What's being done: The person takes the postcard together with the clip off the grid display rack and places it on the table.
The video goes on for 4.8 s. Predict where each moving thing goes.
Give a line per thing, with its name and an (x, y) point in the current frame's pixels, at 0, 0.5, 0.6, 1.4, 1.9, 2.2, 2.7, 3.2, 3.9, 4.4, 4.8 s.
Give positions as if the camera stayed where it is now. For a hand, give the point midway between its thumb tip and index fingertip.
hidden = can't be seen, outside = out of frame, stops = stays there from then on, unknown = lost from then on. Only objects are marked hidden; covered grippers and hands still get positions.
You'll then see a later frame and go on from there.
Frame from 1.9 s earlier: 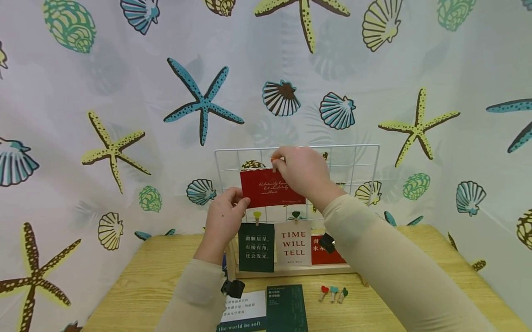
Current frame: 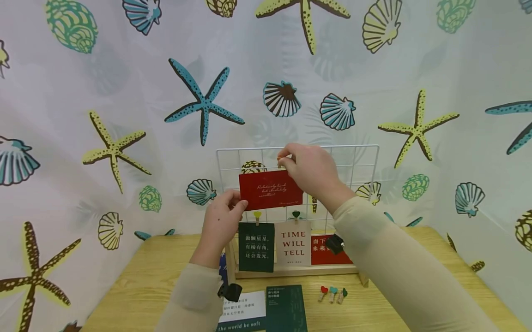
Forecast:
red postcard with cursive English text: (270, 190) (267, 195) (266, 196) (266, 218) (262, 239) (260, 251) (260, 261) (265, 279) (273, 304) (278, 311) (281, 322)
wooden clip with orange heart: (279, 163) (285, 166) (287, 169) (315, 202) (329, 226) (331, 240) (335, 251) (341, 258) (347, 267) (350, 270) (350, 276)
left hand: (235, 196) (232, 202) (231, 204) (229, 222) (226, 241) (223, 252) (222, 260) (226, 274) (232, 291) (234, 299) (236, 307)
right hand: (265, 161) (271, 165) (274, 166) (295, 196) (307, 219) (311, 230) (314, 240) (320, 246) (325, 252) (328, 256) (328, 260)

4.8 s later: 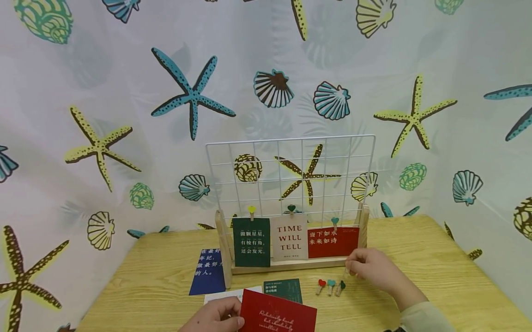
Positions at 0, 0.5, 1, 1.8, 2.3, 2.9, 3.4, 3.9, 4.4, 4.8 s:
red postcard with cursive English text: (278, 318) (276, 316) (277, 320) (279, 328) (278, 329) (282, 331) stops
wooden clip with orange heart: (347, 269) (350, 284) stops
left hand: (231, 304) (230, 307) (229, 318) (241, 330) outside outside (234, 331) (233, 322) (233, 317) (233, 307)
right hand: (324, 254) (327, 266) (328, 267) (327, 267) (326, 267) (326, 267) (324, 265) (324, 264) stops

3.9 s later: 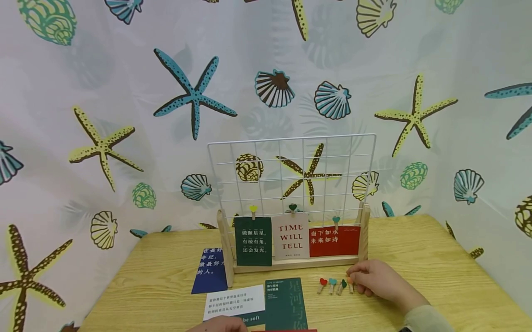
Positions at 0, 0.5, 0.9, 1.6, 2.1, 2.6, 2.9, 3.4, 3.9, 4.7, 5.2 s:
left hand: (235, 321) (235, 316) (235, 306) (230, 284) (228, 251) (231, 234) (230, 231) (230, 231) (230, 226) (228, 227) (229, 230)
right hand: (326, 263) (326, 261) (326, 259) (317, 255) (299, 247) (281, 232) (271, 227) (257, 218) (244, 209) stops

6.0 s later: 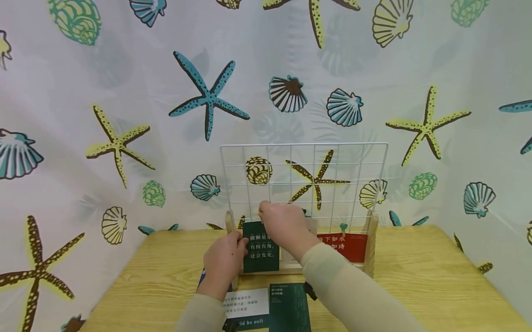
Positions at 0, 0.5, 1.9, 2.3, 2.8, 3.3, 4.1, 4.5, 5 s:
dark green postcard with three lines of Chinese text: (261, 246) (261, 246) (260, 247) (259, 247) (259, 248) (256, 249) (254, 253) (254, 259) (248, 267)
wooden clip with yellow heart: (259, 214) (261, 213) (264, 213) (267, 213) (270, 215) (273, 216) (280, 223) (288, 227) (299, 235)
left hand: (235, 233) (235, 233) (234, 235) (233, 236) (233, 236) (230, 238) (228, 242) (227, 246) (220, 252)
right hand: (249, 210) (250, 210) (250, 207) (252, 207) (256, 207) (259, 208) (266, 215) (273, 220) (282, 227)

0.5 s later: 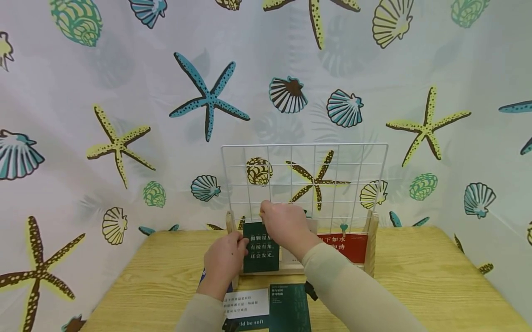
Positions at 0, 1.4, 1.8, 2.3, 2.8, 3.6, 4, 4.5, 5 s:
dark green postcard with three lines of Chinese text: (261, 246) (260, 247) (259, 247) (259, 249) (257, 250) (255, 254) (254, 260) (248, 267) (243, 274)
wooden clip with yellow heart: (261, 214) (264, 213) (267, 214) (271, 215) (273, 217) (281, 223) (289, 227) (299, 236) (308, 247)
left hand: (235, 233) (235, 236) (234, 236) (233, 237) (231, 239) (228, 242) (227, 247) (220, 252) (214, 258)
right hand: (250, 211) (251, 208) (252, 207) (256, 207) (259, 209) (266, 216) (273, 220) (282, 228) (290, 238)

